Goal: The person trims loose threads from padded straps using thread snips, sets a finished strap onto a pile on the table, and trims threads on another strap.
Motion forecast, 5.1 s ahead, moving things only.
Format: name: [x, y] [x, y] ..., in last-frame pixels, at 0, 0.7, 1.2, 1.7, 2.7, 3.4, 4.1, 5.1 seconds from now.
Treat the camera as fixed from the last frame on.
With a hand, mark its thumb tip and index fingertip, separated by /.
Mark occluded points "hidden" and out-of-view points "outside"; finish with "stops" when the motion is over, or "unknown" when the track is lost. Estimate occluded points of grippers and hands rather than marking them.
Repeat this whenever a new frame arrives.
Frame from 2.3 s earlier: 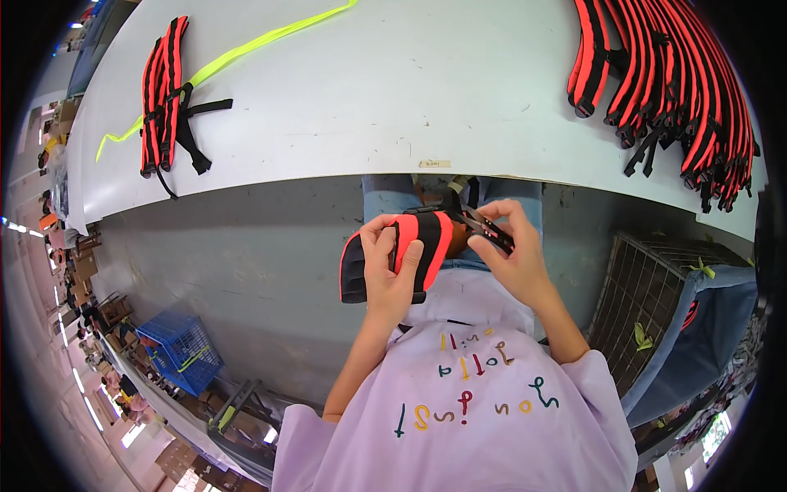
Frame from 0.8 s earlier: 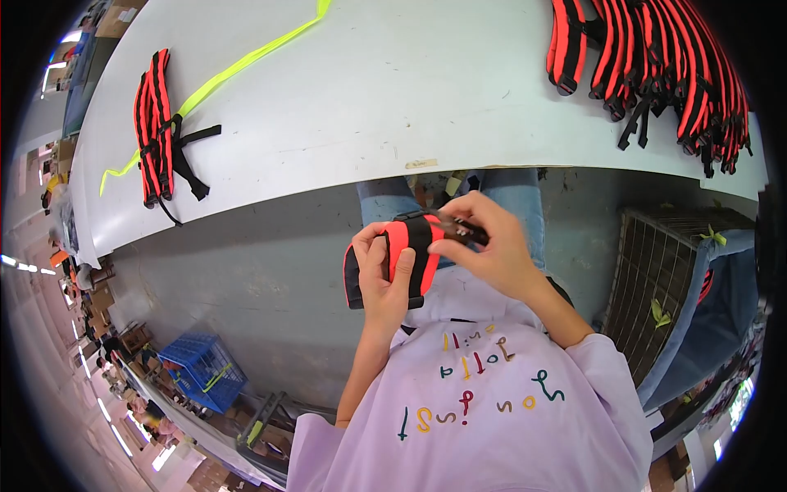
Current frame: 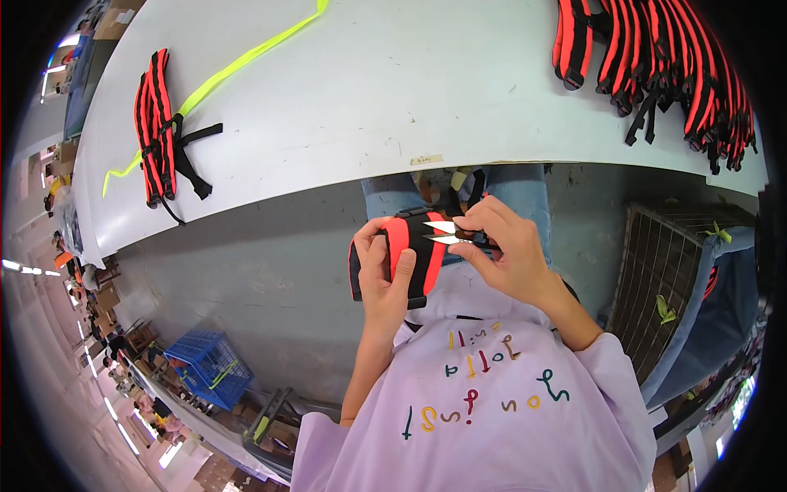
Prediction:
red and black padded strap: [412, 240] [416, 240] [414, 241] [393, 231] [419, 254] [422, 258] [427, 261] [429, 268]
black thread snips: [457, 235] [457, 235] [458, 237] [431, 214] [468, 247] [459, 248] [467, 248] [466, 250]
left hand: [411, 248]/[408, 234] [415, 249]/[411, 235] [415, 249]/[411, 234] [422, 287]/[405, 265] [391, 243]/[407, 235] [398, 244]/[418, 252] [402, 241]/[428, 252] [409, 242]/[432, 253]
right hand: [451, 248]/[464, 225] [453, 244]/[466, 229] [455, 243]/[466, 230] [408, 225]/[412, 208] [463, 260]/[474, 236] [461, 259]/[468, 240] [470, 260]/[478, 239] [468, 262]/[476, 243]

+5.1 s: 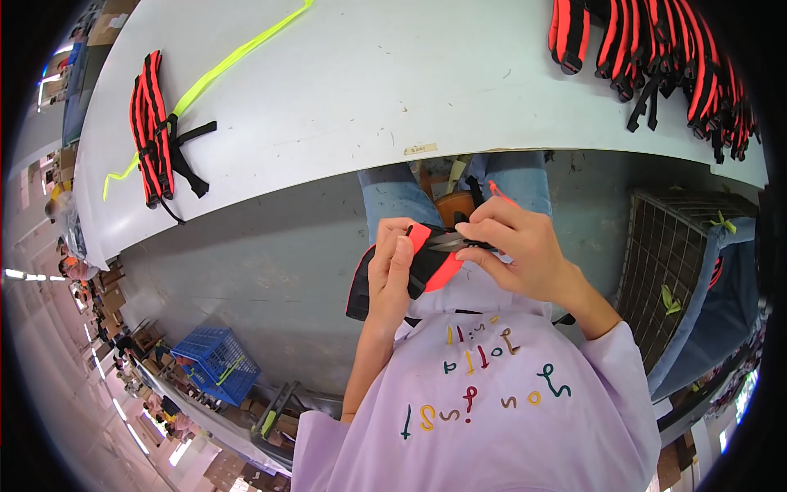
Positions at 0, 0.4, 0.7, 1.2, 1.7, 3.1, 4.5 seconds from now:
red and black padded strap: [423, 261] [424, 255] [412, 250] [404, 251] [433, 232] [433, 236] [436, 238]
black thread snips: [460, 242] [484, 229] [474, 257] [458, 273] [497, 199] [478, 234] [483, 234]
left hand: [401, 235]/[426, 245] [398, 232]/[422, 244] [377, 231]/[398, 220] [376, 239]/[405, 230] [438, 244]/[428, 226] [441, 255]/[433, 237] [440, 257]/[431, 241]
right hand: [463, 254]/[471, 234] [465, 246]/[473, 217] [452, 274]/[455, 232] [459, 257]/[433, 234] [464, 195]/[469, 204] [473, 243]/[489, 228] [479, 243]/[492, 228]

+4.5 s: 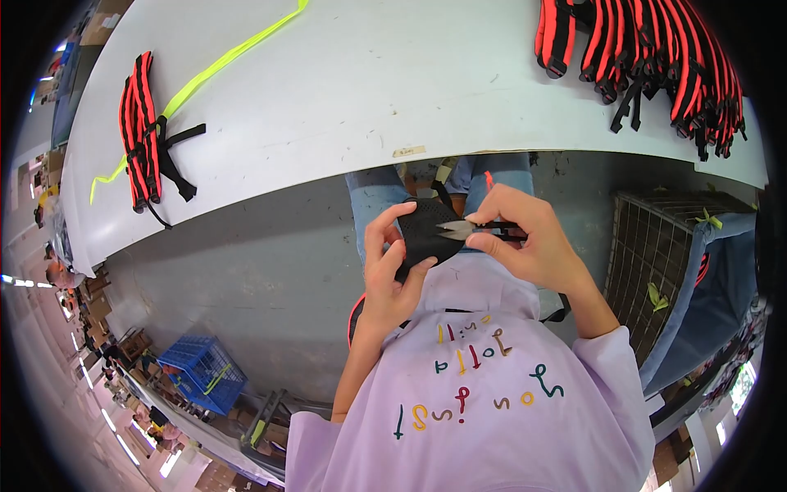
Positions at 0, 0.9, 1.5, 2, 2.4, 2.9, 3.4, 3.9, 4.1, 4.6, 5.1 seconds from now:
red and black padded strap: [425, 236] [432, 229] [433, 240] [430, 234] [433, 231] [438, 226] [440, 209] [447, 228] [449, 235] [429, 230] [433, 230]
black thread snips: [472, 230] [473, 212] [441, 186] [479, 227] [487, 223] [504, 210] [481, 177] [463, 174] [456, 185] [478, 238] [476, 237]
left hand: [430, 256]/[420, 240] [441, 255]/[425, 243] [436, 256]/[425, 238] [436, 245]/[425, 226] [436, 245]/[426, 227] [441, 243]/[432, 224] [438, 256]/[428, 237] [448, 255]/[439, 231] [451, 254]/[441, 239] [439, 246]/[427, 233] [441, 248]/[422, 239]
right hand: [469, 239]/[481, 224] [448, 223]/[451, 194] [431, 196]/[429, 203] [473, 239]/[485, 218] [481, 235]/[492, 218] [487, 224]/[498, 203] [458, 180]/[463, 171] [443, 179]/[449, 196] [438, 190]/[446, 206] [472, 251]/[485, 225] [473, 248]/[486, 230]

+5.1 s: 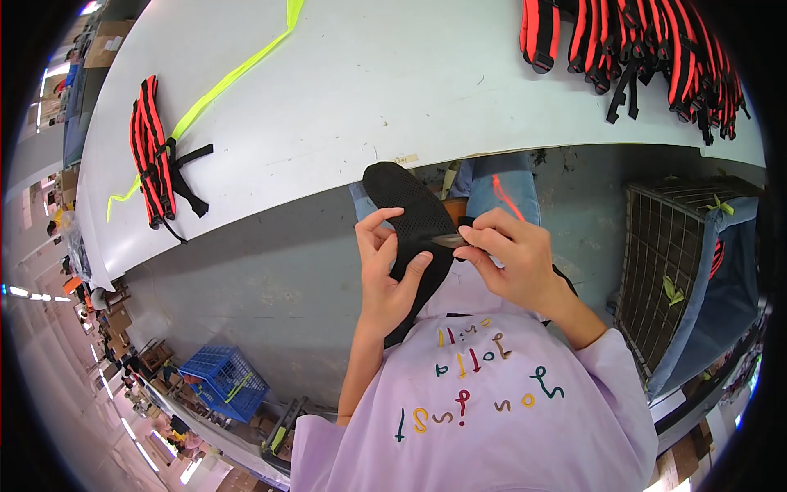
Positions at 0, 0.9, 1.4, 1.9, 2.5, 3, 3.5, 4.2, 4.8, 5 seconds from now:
red and black padded strap: [421, 236] [421, 221] [424, 198] [417, 251] [401, 248] [405, 244] [409, 246] [402, 258] [394, 256] [394, 255]
black thread snips: [460, 241] [476, 205] [461, 151] [421, 187] [438, 243] [442, 244] [456, 227] [439, 223] [432, 250] [428, 251]
left hand: [429, 253]/[412, 245] [426, 249]/[420, 223] [414, 261]/[406, 253] [419, 277]/[399, 264] [411, 260]/[390, 255] [414, 258]/[390, 259] [413, 265]/[403, 244] [405, 274]/[389, 266] [400, 262]/[390, 252] [400, 262]/[386, 255]
right hand: [458, 252]/[469, 233] [446, 216]/[454, 182] [425, 158]/[442, 122] [407, 196]/[423, 194] [438, 258]/[446, 234] [442, 253]/[450, 234] [432, 241]/[431, 212] [425, 236]/[435, 225] [427, 262]/[437, 244] [426, 259]/[437, 246]

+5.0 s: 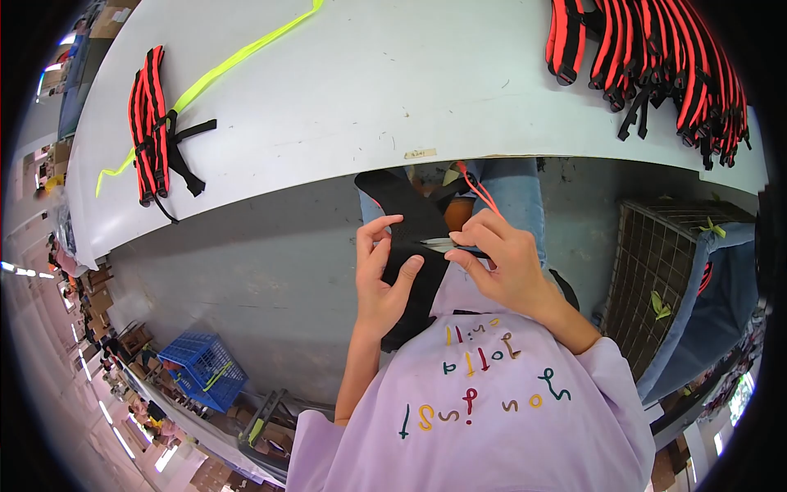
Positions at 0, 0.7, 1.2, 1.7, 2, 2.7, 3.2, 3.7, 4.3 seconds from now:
red and black padded strap: [413, 248] [416, 247] [418, 250] [427, 268] [424, 260] [427, 262] [419, 260] [421, 279] [420, 273]
black thread snips: [453, 246] [465, 237] [459, 228] [458, 230] [464, 252] [465, 250] [457, 229] [439, 233] [458, 249]
left hand: [420, 256]/[405, 248] [418, 255]/[406, 245] [413, 286]/[407, 267] [421, 276]/[413, 253] [426, 267]/[417, 247] [428, 268]/[418, 251] [423, 304]/[412, 276] [428, 297]/[410, 280] [425, 278]/[416, 257]
right hand: [450, 255]/[462, 242] [457, 244]/[468, 232] [436, 235]/[436, 216] [442, 236]/[450, 239] [458, 263]/[468, 243] [462, 255]/[470, 240] [435, 240]/[433, 225] [429, 243]/[425, 246] [456, 259]/[464, 241]

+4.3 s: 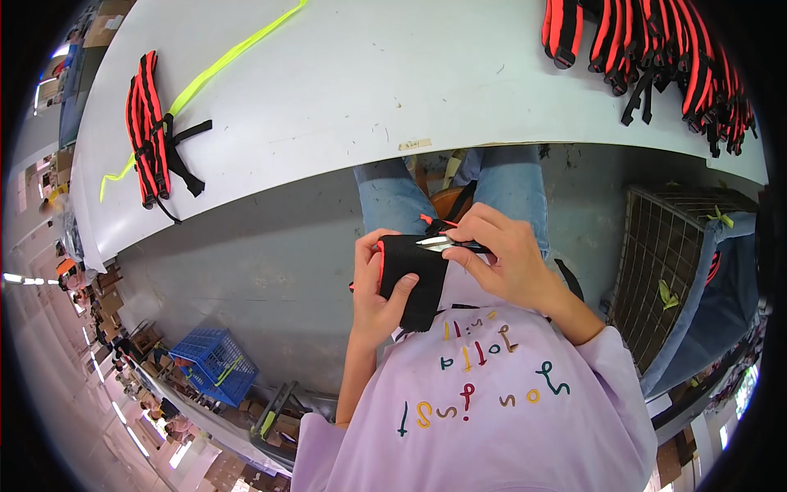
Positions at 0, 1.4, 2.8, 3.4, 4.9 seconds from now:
red and black padded strap: [413, 268] [366, 259] [344, 275] [361, 275] [339, 308]
black thread snips: [450, 244] [487, 190] [397, 223] [425, 221] [513, 164]
left hand: [418, 273]/[409, 251] [357, 253]/[345, 225] [334, 276]/[330, 244] [347, 276]/[345, 247] [327, 332]/[337, 280]
right hand: [448, 253]/[456, 235] [476, 188]/[475, 186] [391, 236]/[404, 239] [420, 240]/[438, 246] [498, 161]/[492, 176]

